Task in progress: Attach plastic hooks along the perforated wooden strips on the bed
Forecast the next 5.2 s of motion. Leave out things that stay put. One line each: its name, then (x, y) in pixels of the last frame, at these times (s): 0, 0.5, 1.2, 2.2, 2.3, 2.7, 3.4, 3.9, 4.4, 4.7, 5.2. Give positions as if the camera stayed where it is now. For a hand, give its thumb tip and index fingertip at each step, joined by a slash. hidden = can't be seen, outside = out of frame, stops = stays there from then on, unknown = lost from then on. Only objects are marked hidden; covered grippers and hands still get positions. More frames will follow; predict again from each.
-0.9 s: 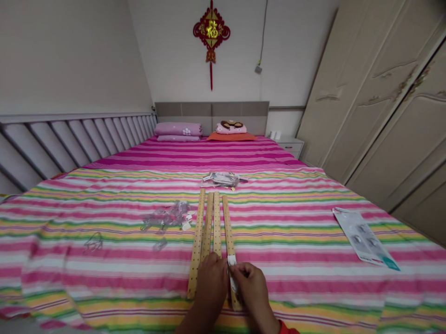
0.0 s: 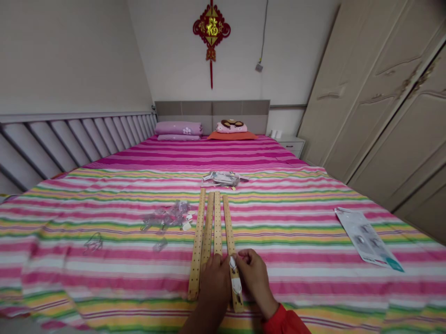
white plastic hook: (187, 225) (187, 225) (187, 227) (194, 240) (195, 241) (204, 233) (232, 241) (232, 245) (232, 243) (230, 244) (232, 247)
left hand: (227, 265)/(232, 263) (221, 257)/(228, 254) (185, 230)/(186, 232) (186, 244)/(189, 242) (187, 245)/(190, 244) (185, 248)/(189, 245) (182, 239)/(191, 235) (219, 262)/(232, 249) (231, 246)/(231, 250) (230, 245)/(228, 253) (226, 247)/(228, 248)
right hand: (236, 253)/(238, 257) (235, 253)/(240, 264) (236, 251)/(244, 266) (202, 239)/(194, 237) (203, 240)/(195, 238) (207, 232)/(204, 235) (239, 245)/(232, 242) (239, 250)/(231, 245) (241, 253)/(233, 242) (239, 257)/(231, 248) (235, 244)/(233, 249)

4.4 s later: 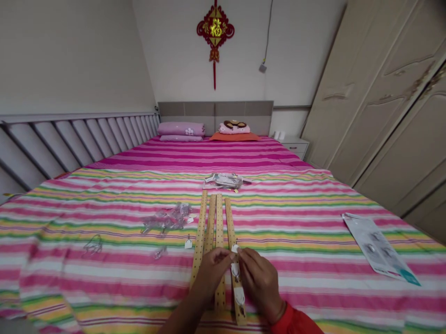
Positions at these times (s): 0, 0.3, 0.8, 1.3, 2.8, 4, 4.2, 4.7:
white plastic hook: (188, 244) (188, 244) (188, 244) (188, 244) (188, 244) (180, 238) (204, 243) (236, 269)
left hand: (234, 253)/(234, 258) (233, 253)/(231, 260) (229, 255)/(231, 255) (227, 246)/(234, 242) (215, 250)/(224, 239) (185, 236)/(185, 236) (200, 242)/(202, 241) (232, 264)/(236, 265)
right hand: (244, 261)/(236, 249) (243, 266)/(234, 256) (238, 251)/(236, 256) (240, 248)/(241, 255) (239, 241)/(245, 257) (242, 242)/(248, 255) (240, 243)/(242, 254) (238, 269)/(236, 271)

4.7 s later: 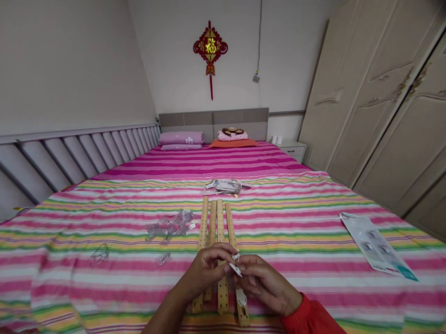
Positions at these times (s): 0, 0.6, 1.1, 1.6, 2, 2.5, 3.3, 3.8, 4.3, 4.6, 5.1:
white plastic hook: (236, 269) (242, 269) (245, 281) (237, 239) (233, 241) stops
left hand: (232, 264)/(236, 265) (230, 266)/(241, 268) (239, 275)/(249, 276) (223, 242)/(228, 231) (222, 251)/(234, 239) (224, 251)/(235, 240) (214, 238)/(221, 230) (188, 229)/(190, 228) (189, 230)/(188, 231) (191, 228)/(191, 230) (186, 227)/(189, 224)
right hand: (238, 269)/(236, 270) (251, 246)/(243, 256) (246, 274)/(246, 275) (239, 238)/(242, 244) (237, 238)/(239, 243) (236, 237)/(239, 244) (238, 232)/(241, 244) stops

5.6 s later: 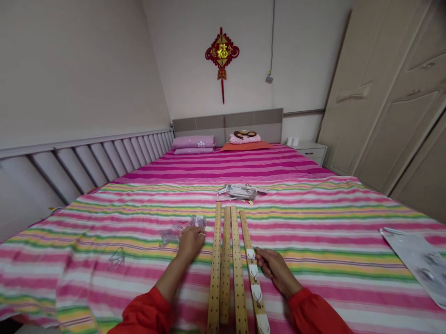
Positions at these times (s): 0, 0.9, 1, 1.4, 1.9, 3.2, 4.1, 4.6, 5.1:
white plastic hook: (202, 234) (234, 247) (237, 248) (247, 239) stops
right hand: (256, 245)/(259, 258) (239, 256)/(234, 257) (242, 254)/(237, 256) (249, 240)/(248, 245) (251, 232)/(254, 238) (250, 235)/(254, 242) (253, 232)/(257, 244) stops

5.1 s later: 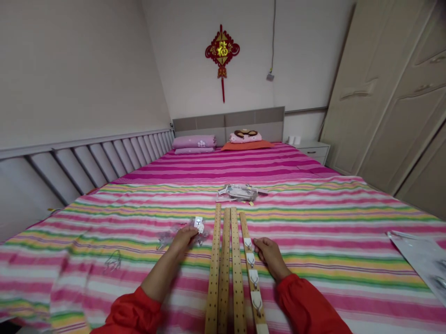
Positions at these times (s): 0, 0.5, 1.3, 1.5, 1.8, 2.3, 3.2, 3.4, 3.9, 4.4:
white plastic hook: hidden (204, 225) (240, 241) (245, 242) (248, 244) (249, 240) (246, 226) stops
right hand: (253, 236)/(258, 248) (230, 233)/(230, 235) (245, 245)/(241, 243) (248, 250)/(242, 233) (245, 255)/(245, 233) (252, 238)/(254, 244) (248, 225)/(251, 231) stops

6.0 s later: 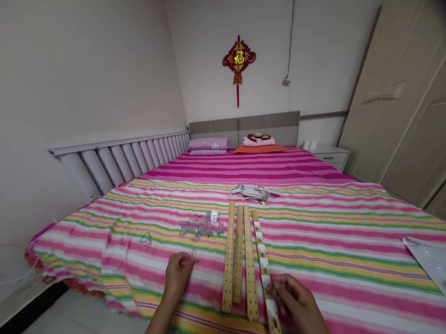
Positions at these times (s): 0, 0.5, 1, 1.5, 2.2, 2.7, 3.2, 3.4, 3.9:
clear adhesive hook: (193, 257) (232, 258) (254, 263) (264, 269) (247, 278) (241, 260) (253, 230) (258, 222) (258, 216)
left hand: (195, 256)/(190, 257) (225, 265)/(228, 266) (247, 272)/(252, 271) (250, 257)/(251, 258) (244, 275)/(240, 282) (239, 255)/(236, 263) (254, 225)/(248, 230) (257, 219)/(253, 223) (256, 211)/(255, 214)
right hand: (273, 280)/(272, 288) (254, 273)/(253, 283) (260, 274)/(257, 285) (271, 271)/(277, 278) (285, 293)/(287, 305) outside/(273, 329) unknown

